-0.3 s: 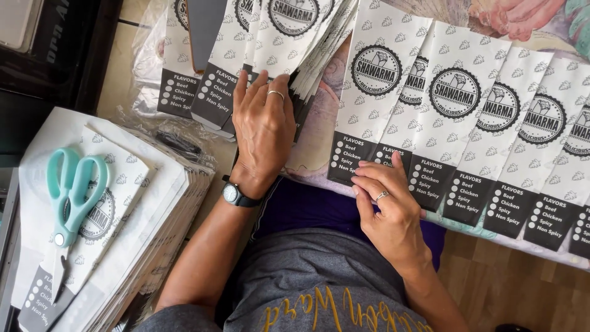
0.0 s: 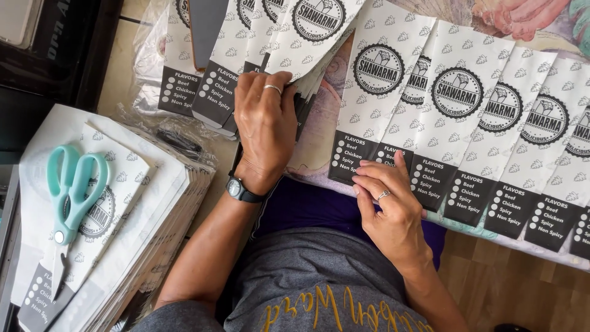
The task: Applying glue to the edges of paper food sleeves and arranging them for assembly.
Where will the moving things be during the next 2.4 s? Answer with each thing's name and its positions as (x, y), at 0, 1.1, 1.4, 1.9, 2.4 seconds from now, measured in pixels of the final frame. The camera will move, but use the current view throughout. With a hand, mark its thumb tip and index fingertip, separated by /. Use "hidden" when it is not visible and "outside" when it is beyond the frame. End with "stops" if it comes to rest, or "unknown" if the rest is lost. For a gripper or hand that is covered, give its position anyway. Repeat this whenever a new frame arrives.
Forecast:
white and black shawarma paper sleeve: (304, 46) (333, 75) (334, 74) (326, 79) (332, 78)
left hand: (288, 84)/(287, 76) (300, 152)/(323, 139) (306, 172)/(309, 155) (300, 169)/(302, 162) (298, 158)/(306, 156)
right hand: (356, 182)/(354, 177) (357, 183)/(354, 174) (342, 181)/(333, 173) (308, 173)/(313, 171) (316, 163)/(319, 164)

